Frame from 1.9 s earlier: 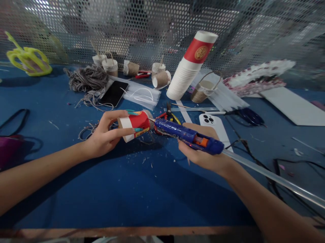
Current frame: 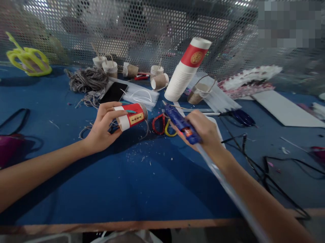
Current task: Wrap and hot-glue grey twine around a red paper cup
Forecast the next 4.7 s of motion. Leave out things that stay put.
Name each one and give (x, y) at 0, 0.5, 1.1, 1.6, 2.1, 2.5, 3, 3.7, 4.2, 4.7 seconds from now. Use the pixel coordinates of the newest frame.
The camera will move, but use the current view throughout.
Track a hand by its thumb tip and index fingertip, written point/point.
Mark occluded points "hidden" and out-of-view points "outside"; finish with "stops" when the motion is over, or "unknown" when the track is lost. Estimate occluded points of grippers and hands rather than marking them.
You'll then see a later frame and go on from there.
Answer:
red and white paper cup: (131, 116) (131, 116) (128, 112) (132, 117) (129, 117) (130, 118) (131, 118) (133, 120) (134, 122) (135, 124)
blue hot glue gun: (182, 125) (177, 129) (178, 132) stops
strand of grey twine: (145, 113) (146, 114) (145, 115) (146, 113) (143, 114) (145, 116) (146, 115) (149, 117) (150, 120) (150, 123)
left hand: (125, 126)/(128, 114) (123, 125)/(126, 115) (121, 123)/(121, 106) (125, 130)/(124, 108) (126, 129)/(122, 107) (127, 129)/(122, 105) (129, 132)/(123, 108) (130, 135)/(125, 112) (130, 136)/(127, 114) (130, 138)/(127, 116)
right hand: (178, 127)/(183, 127) (185, 134)/(179, 113) (147, 122)/(146, 136) (149, 96)/(162, 112) (146, 96)/(158, 114) (144, 98)/(159, 114) (143, 98)/(164, 109) (143, 101)/(161, 112) stops

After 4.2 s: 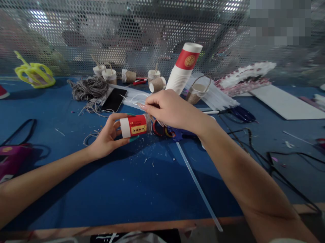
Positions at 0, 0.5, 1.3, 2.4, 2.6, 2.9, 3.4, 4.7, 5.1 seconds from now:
red and white paper cup: (135, 126) (135, 128) (136, 129) (136, 130) (136, 131) (136, 131) (136, 131) (138, 135) (138, 136)
strand of grey twine: (149, 123) (150, 125) (151, 126) (151, 129) (151, 129) (151, 129) (151, 129) (153, 131) (154, 131)
left hand: (132, 139)/(127, 118) (131, 141)/(128, 120) (131, 143)/(128, 122) (130, 144)/(129, 124) (130, 144)/(129, 124) (130, 144)/(129, 124) (130, 144)/(128, 125) (131, 148)/(133, 126) (131, 148)/(133, 126)
right hand: (141, 106)/(159, 115) (141, 106)/(159, 114) (140, 110)/(157, 117) (142, 114)/(157, 120) (142, 114)/(157, 120) (142, 114)/(157, 121) (142, 115)/(157, 122) (151, 102)/(151, 103) (155, 98)/(155, 97)

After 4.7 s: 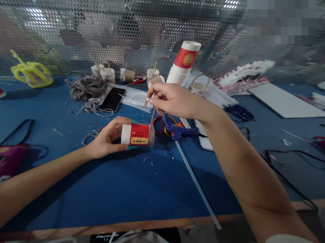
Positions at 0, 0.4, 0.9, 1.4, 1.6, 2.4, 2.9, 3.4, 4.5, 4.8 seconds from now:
red and white paper cup: (137, 134) (137, 135) (136, 131) (132, 125) (130, 122) (128, 121) (127, 120) (116, 97) (110, 108) (106, 107)
strand of grey twine: (152, 130) (153, 130) (150, 127) (147, 123) (145, 120) (141, 116) (140, 115) (127, 110) (122, 118) (119, 114)
left hand: (130, 147)/(132, 125) (130, 148)/(131, 125) (130, 144)/(129, 121) (130, 139)/(125, 113) (129, 135)/(124, 113) (123, 127)/(125, 117) (112, 121)/(127, 121) (120, 123)/(99, 96) (120, 125)/(94, 101) (119, 123)/(94, 102)
right hand: (149, 101)/(149, 102) (154, 97)/(153, 96) (155, 88)/(158, 89) (145, 93)/(157, 104) (142, 110)/(153, 106) (135, 127)/(142, 114) (135, 130)/(142, 117) (124, 105)/(127, 110) (123, 113)/(117, 119) (122, 117)/(117, 118)

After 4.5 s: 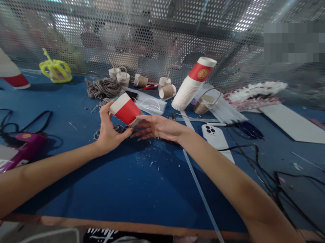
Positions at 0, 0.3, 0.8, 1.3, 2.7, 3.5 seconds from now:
red and white paper cup: (126, 110) (123, 109) (122, 108) (123, 109) (132, 114) (134, 118)
strand of grey twine: (136, 122) (134, 117) (133, 117) (133, 117) (145, 115) (146, 118)
left hand: (132, 127)/(114, 102) (131, 125)/(113, 103) (131, 124)/(112, 105) (131, 125)/(112, 106) (124, 119)/(131, 119) (130, 120)/(129, 127)
right hand: (140, 117)/(131, 121) (138, 120)/(131, 120) (138, 119)/(131, 120) (138, 119)/(131, 120) (142, 104)/(135, 114) (142, 112)/(142, 123)

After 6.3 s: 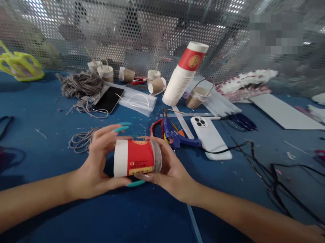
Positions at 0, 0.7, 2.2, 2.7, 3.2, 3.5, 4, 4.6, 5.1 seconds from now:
red and white paper cup: (137, 157) (137, 161) (128, 135) (129, 137) (126, 136) stops
blue hot glue gun: (174, 134) (174, 134) (171, 134) (185, 127) (188, 129) (182, 144) (179, 146) stops
strand of grey twine: (156, 156) hidden (142, 136) (143, 135) (139, 131) stops
right hand: (142, 178)/(148, 140) (148, 166)/(143, 151) (180, 141)/(176, 133) (179, 132)/(180, 130) (174, 140)/(174, 145) (167, 149)/(179, 163) (167, 151)/(178, 165) stops

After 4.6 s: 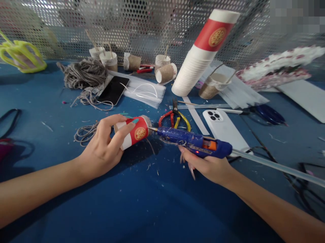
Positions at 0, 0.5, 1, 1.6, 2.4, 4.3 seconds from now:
blue hot glue gun: (192, 142) (191, 142) (188, 143) (186, 144) (189, 144) (189, 144)
left hand: (119, 137)/(134, 123) (119, 137)/(130, 121) stops
right hand: (178, 148)/(193, 163) (179, 148)/(192, 164) (181, 149)/(189, 163) (178, 151)/(187, 161) (180, 150)/(189, 160) (182, 148)/(190, 157)

